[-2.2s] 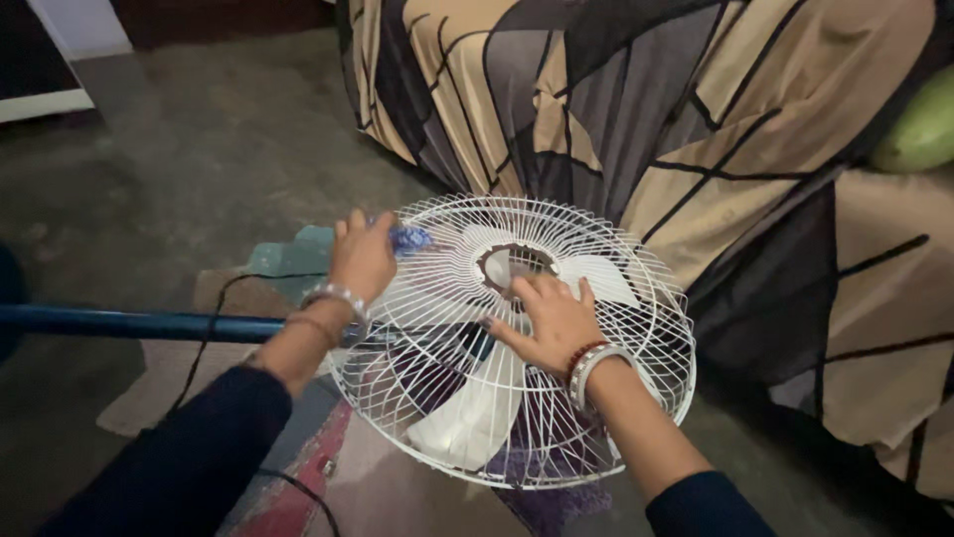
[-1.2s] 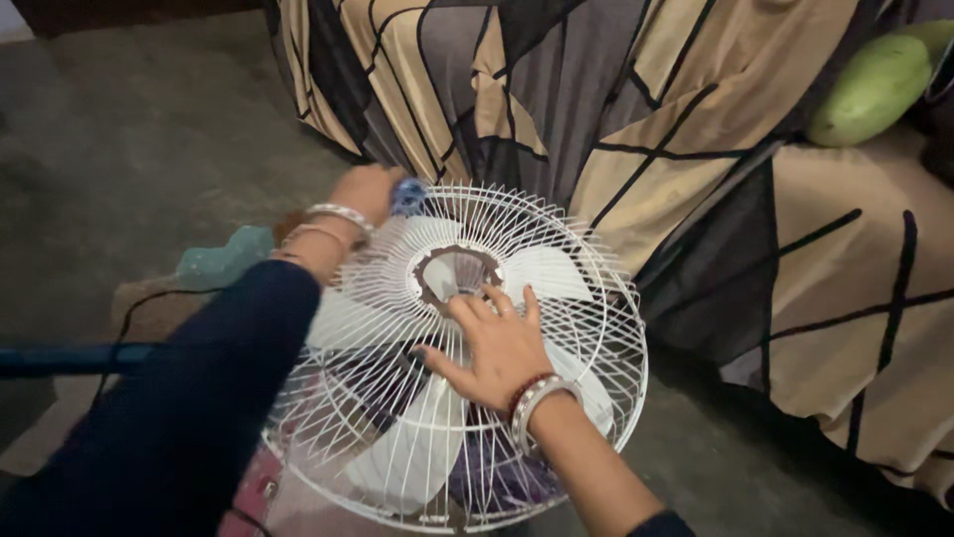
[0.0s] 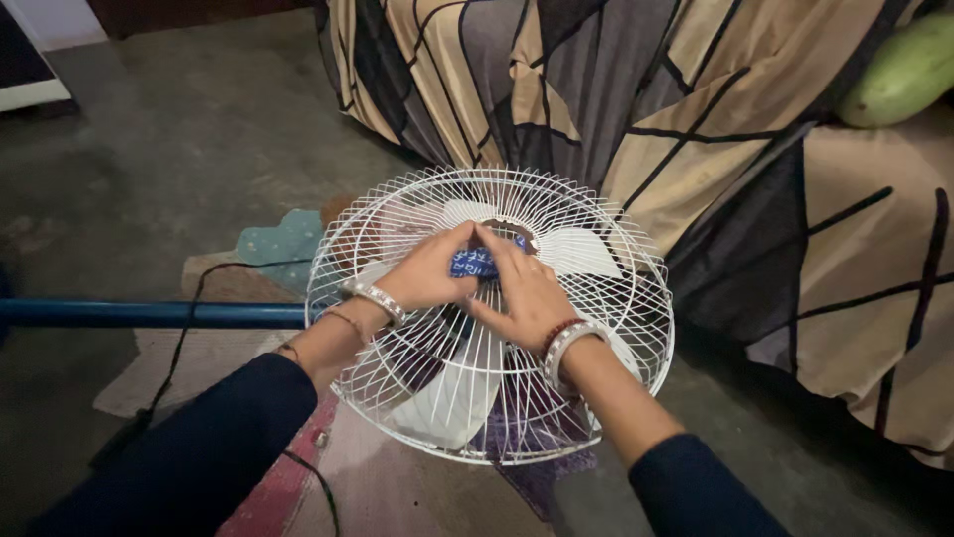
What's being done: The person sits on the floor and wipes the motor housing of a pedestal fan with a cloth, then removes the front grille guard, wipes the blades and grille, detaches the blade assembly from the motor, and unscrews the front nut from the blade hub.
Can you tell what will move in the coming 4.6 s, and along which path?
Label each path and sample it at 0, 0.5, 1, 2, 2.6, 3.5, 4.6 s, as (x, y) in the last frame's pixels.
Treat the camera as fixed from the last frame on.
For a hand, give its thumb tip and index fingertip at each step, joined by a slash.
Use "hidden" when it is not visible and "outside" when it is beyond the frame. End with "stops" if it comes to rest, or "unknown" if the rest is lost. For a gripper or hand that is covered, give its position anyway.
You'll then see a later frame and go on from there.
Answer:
blue patterned cloth: (473, 264) (517, 224) (503, 219) (421, 134) (538, 186) (366, 242) (35, 469)
left hand: (469, 283)/(476, 240) (469, 285)/(465, 254) (469, 282)/(472, 262) (472, 291)/(471, 266) (469, 284)/(472, 263) (432, 245)/(442, 208) (327, 280)/(313, 254)
right hand: (466, 307)/(480, 223) (555, 255)/(547, 220) (538, 272)/(516, 255) (455, 162)/(452, 142) (586, 210)/(571, 197) (446, 244)/(459, 210) (370, 337)/(362, 278)

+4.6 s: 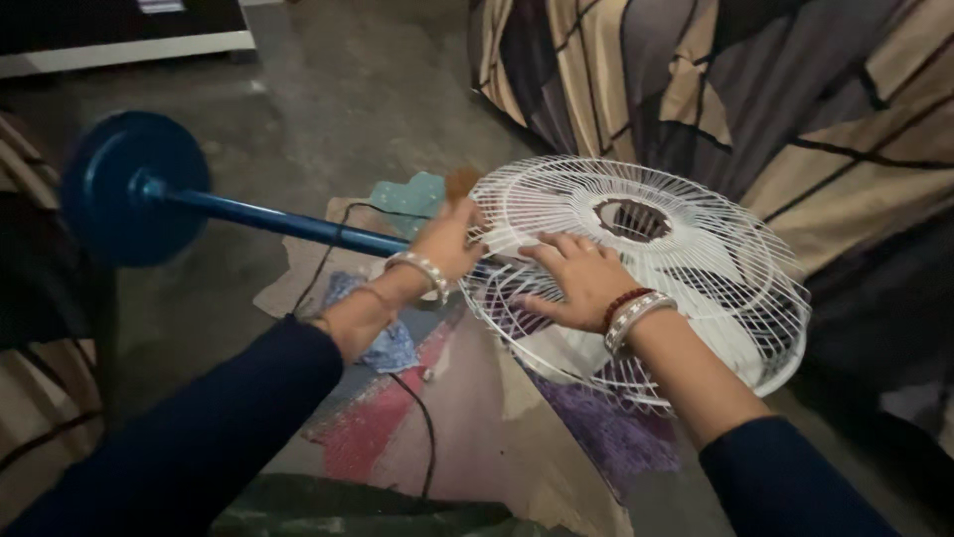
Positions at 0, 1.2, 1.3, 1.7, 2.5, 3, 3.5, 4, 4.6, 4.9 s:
left hand: (482, 246)/(474, 220) (483, 326)/(481, 278) (481, 327)/(482, 274) (487, 332)/(482, 274) (474, 320)/(473, 267) (475, 304)/(492, 300) (477, 318)/(488, 312) (491, 322)/(495, 310) (481, 318)/(491, 297) (478, 319)/(488, 299)
right hand: (523, 306)/(521, 249) (506, 346)/(518, 312) (504, 342)/(511, 295) (501, 342)/(522, 329) (505, 327)/(523, 318) (499, 311)/(498, 281) (490, 319)/(518, 292) (490, 299)/(510, 283) stops

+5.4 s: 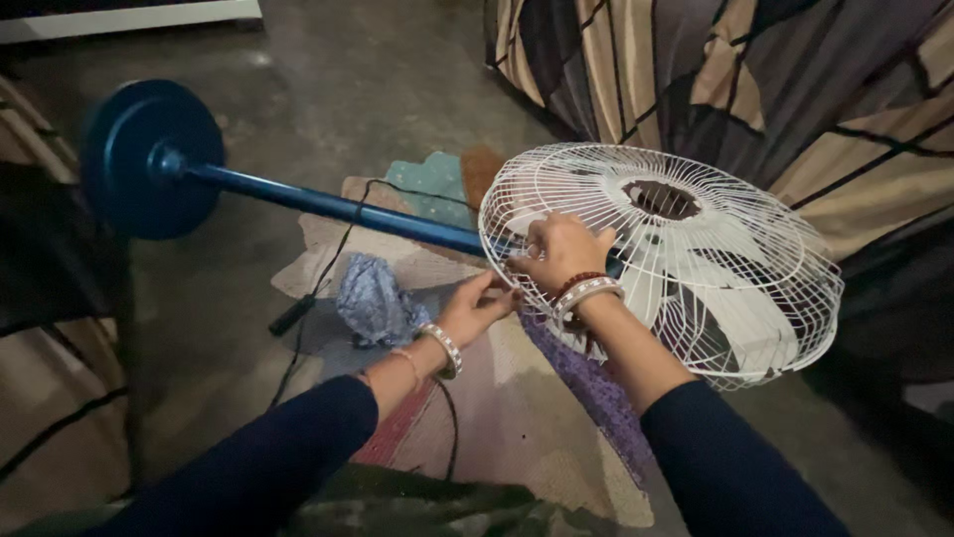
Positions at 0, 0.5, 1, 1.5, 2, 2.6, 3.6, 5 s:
black-handled screwdriver: (294, 315) (294, 315) (294, 315) (294, 315) (294, 315) (294, 315) (299, 293) (467, 267)
pedestal fan with white grille and blue stand: (656, 263) (660, 260) (657, 259) (665, 256) (658, 254) (645, 269) (632, 249) (665, 258)
left hand: (516, 298)/(515, 284) (516, 298)/(519, 284) (519, 297)/(520, 284) (518, 293)/(516, 280) (516, 294)/(493, 280) (472, 293)/(481, 272) (294, 329)/(298, 320) (466, 239)/(479, 236)
right hand: (513, 266)/(538, 260) (514, 265)/(540, 256) (512, 263)/(541, 253) (517, 263)/(541, 251) (529, 277)/(534, 233) (507, 283)/(493, 261) (321, 323)/(306, 305) (525, 302)/(517, 263)

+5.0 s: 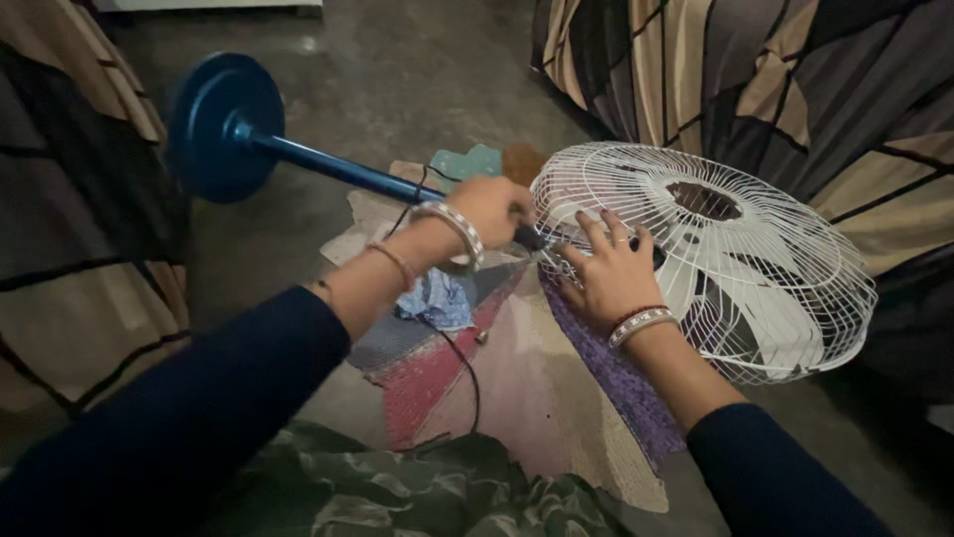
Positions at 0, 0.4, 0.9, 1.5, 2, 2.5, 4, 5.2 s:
black-handled screwdriver: (528, 239) (538, 245) (536, 252) (541, 236) (545, 243) (547, 231) (560, 241) (549, 240)
left hand: (515, 221)/(528, 220) (526, 219)/(538, 222) (539, 223)/(538, 223) (526, 241)/(537, 215) (542, 254)/(525, 245) (544, 227)/(547, 225) (527, 253)/(536, 247) (515, 260)/(533, 238)

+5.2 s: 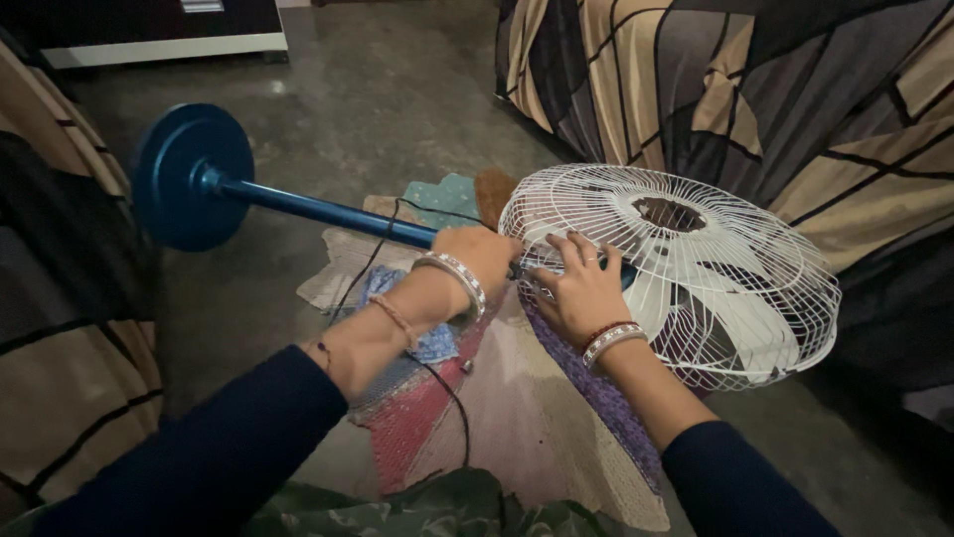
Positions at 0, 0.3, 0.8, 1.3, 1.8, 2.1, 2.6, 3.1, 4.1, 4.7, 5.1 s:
left hand: (494, 285)/(509, 262) (497, 284)/(514, 263) (501, 268)/(519, 260) (506, 280)/(508, 265) (501, 284)/(519, 257) (525, 270)/(513, 268) (513, 271)/(506, 268) (511, 298)/(512, 270) (521, 289)/(539, 283) (512, 278)/(509, 284) (516, 285)/(523, 276)

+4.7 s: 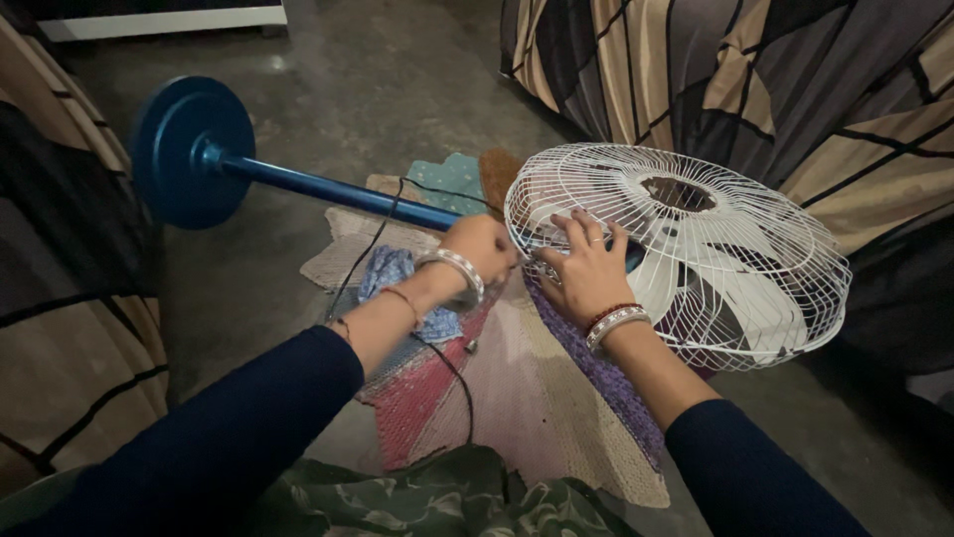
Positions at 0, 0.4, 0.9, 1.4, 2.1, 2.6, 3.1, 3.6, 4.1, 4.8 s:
black-handled screwdriver: (508, 246) (536, 255) (526, 256) (528, 258) (515, 263) (508, 247) (520, 251) (478, 257) (454, 285) (420, 324)
left hand: (516, 256)/(513, 262) (520, 263)/(527, 255) (520, 267)/(517, 253) (513, 267)/(516, 252) (502, 267)/(517, 247) (523, 262)/(511, 252) (520, 260)/(514, 257) (462, 265)/(480, 252) (512, 262)/(525, 236) (538, 289)/(535, 273)
right hand: (540, 281)/(540, 256) (541, 282)/(538, 255) (540, 283)/(539, 256) (541, 282)/(539, 256) (540, 284)/(538, 258) (541, 284)/(540, 260) (538, 278)/(539, 257) (500, 258)/(497, 256) (545, 252)/(543, 240) (568, 277)/(572, 270)

